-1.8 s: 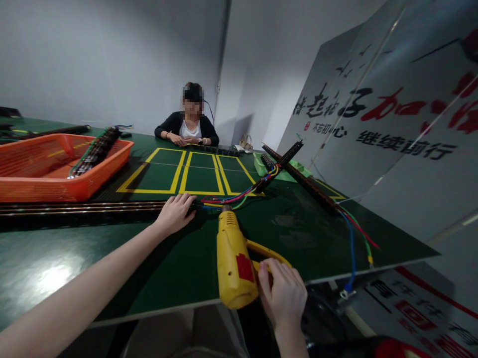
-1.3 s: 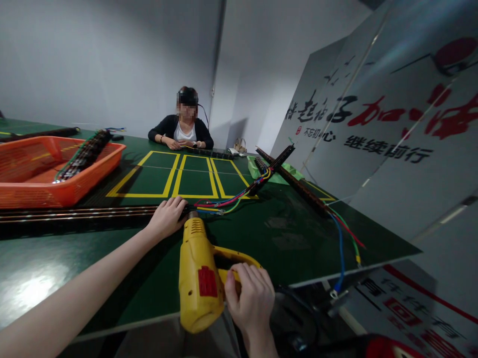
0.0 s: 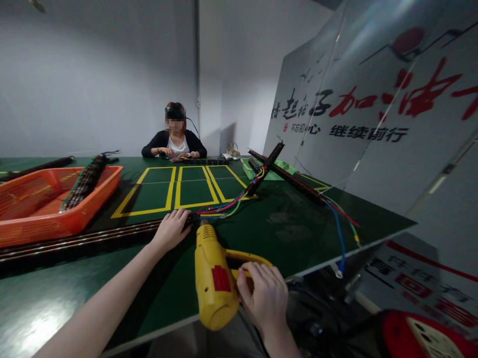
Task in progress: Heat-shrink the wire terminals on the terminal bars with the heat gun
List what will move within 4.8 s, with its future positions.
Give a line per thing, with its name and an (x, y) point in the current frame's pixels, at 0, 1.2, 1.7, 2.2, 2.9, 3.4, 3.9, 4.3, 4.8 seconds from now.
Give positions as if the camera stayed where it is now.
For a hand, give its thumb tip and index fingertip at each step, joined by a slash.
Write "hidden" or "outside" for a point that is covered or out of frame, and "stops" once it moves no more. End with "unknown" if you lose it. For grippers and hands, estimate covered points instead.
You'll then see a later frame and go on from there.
yellow heat gun: (214, 275) (242, 267) (218, 272) (226, 272) (237, 265) (216, 270) (237, 264) (240, 262) (213, 272)
long black terminal bar with colored wires: (99, 241) (98, 242) (98, 243) (89, 243) stops
right hand: (244, 269)/(242, 273) (267, 259)/(266, 268) (247, 266)/(246, 272) (255, 262)/(253, 269) (264, 259)/(261, 265) (245, 264)/(243, 269) (265, 256)/(263, 263) (267, 255)/(266, 264) (242, 264)/(241, 271)

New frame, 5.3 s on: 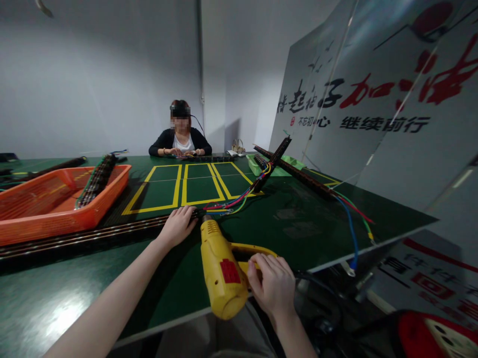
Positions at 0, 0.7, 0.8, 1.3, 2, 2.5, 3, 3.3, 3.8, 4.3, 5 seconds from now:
yellow heat gun: (223, 268) (246, 260) (243, 261) (223, 269) (246, 258) (242, 258) (224, 264) (227, 264) (245, 259) (226, 263) (231, 264)
right hand: (253, 261)/(251, 267) (274, 254)/(272, 262) (270, 255)/(268, 263) (252, 265)/(250, 271) (274, 252)/(272, 258) (269, 254)/(267, 261) (256, 259)/(251, 262) (261, 259)/(254, 260) (276, 254)/(270, 256) (258, 259)/(253, 260) (264, 260)/(258, 260)

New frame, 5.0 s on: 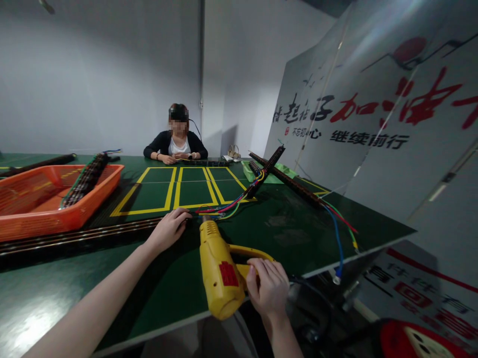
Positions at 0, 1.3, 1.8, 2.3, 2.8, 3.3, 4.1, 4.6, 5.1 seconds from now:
yellow heat gun: (220, 270) (215, 282) (220, 280) (244, 267) (237, 270) (209, 281) (238, 270) (218, 278) (213, 280)
right hand: (253, 266)/(248, 266) (250, 273)/(245, 274) (253, 271)/(249, 270) (275, 262)/(270, 263) (267, 268)/(262, 269) (243, 273)/(239, 276) (268, 263)/(264, 265) (250, 271)/(246, 274) (247, 272)/(243, 272)

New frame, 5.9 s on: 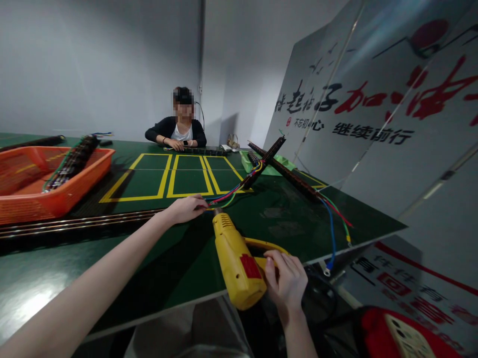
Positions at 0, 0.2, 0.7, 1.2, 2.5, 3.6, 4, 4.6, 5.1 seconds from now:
yellow heat gun: (238, 262) (239, 260) (238, 260) (235, 260) (235, 252) (224, 252) (231, 250) (210, 261) (209, 261)
long black terminal bar with colored wires: (96, 225) (97, 224) (95, 226) (93, 228) (86, 228) (80, 228) (80, 229) (85, 229) (86, 229)
left hand: (205, 209)/(207, 210) (208, 211)/(207, 213) (204, 193)/(205, 200) (200, 196)/(202, 202) (196, 203)/(197, 205) (195, 201)/(194, 206) (197, 202)/(194, 209) (197, 203)/(194, 208) (196, 200)/(196, 203)
right hand: (269, 258)/(264, 258) (267, 256)/(262, 257) (259, 265)/(254, 253) (261, 259)/(258, 263) (265, 259)/(258, 257) (254, 254)/(249, 253) (261, 256)/(255, 253) (241, 261)/(236, 260) (241, 261)/(237, 261)

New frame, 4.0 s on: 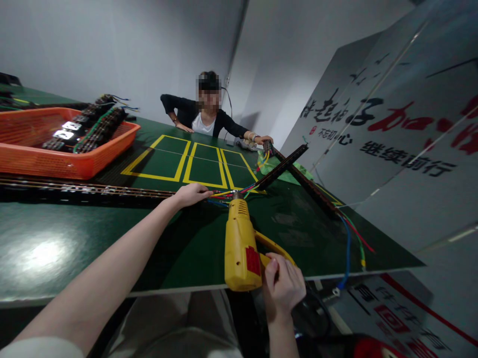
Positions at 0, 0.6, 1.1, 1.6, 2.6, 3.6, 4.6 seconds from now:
yellow heat gun: (242, 248) (223, 253) (223, 254) (222, 255) (238, 243) (225, 251) (221, 255)
long black terminal bar with colored wires: (105, 195) (108, 196) (110, 196) (114, 196) (112, 196) (117, 197) (116, 197)
left hand: (214, 193)/(208, 199) (213, 194)/(208, 198) (213, 191)/(211, 193) (212, 182)/(209, 193) stops
right hand: (274, 260)/(266, 256) (253, 261)/(247, 258) (253, 261)/(248, 260) (251, 260)/(246, 260) (265, 255)/(261, 253) (256, 259)/(250, 257) (252, 261)/(247, 261)

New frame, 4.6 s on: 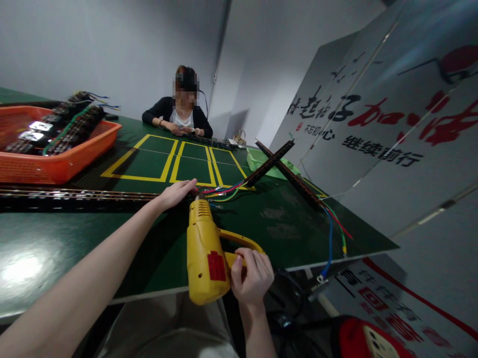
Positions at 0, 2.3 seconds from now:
yellow heat gun: (206, 253) (167, 251)
long black terminal bar with colored wires: (94, 201) (120, 190)
left hand: (197, 179)/(196, 193) (108, 197)/(114, 190)
right hand: (239, 256)/(235, 256) (208, 221)/(210, 201)

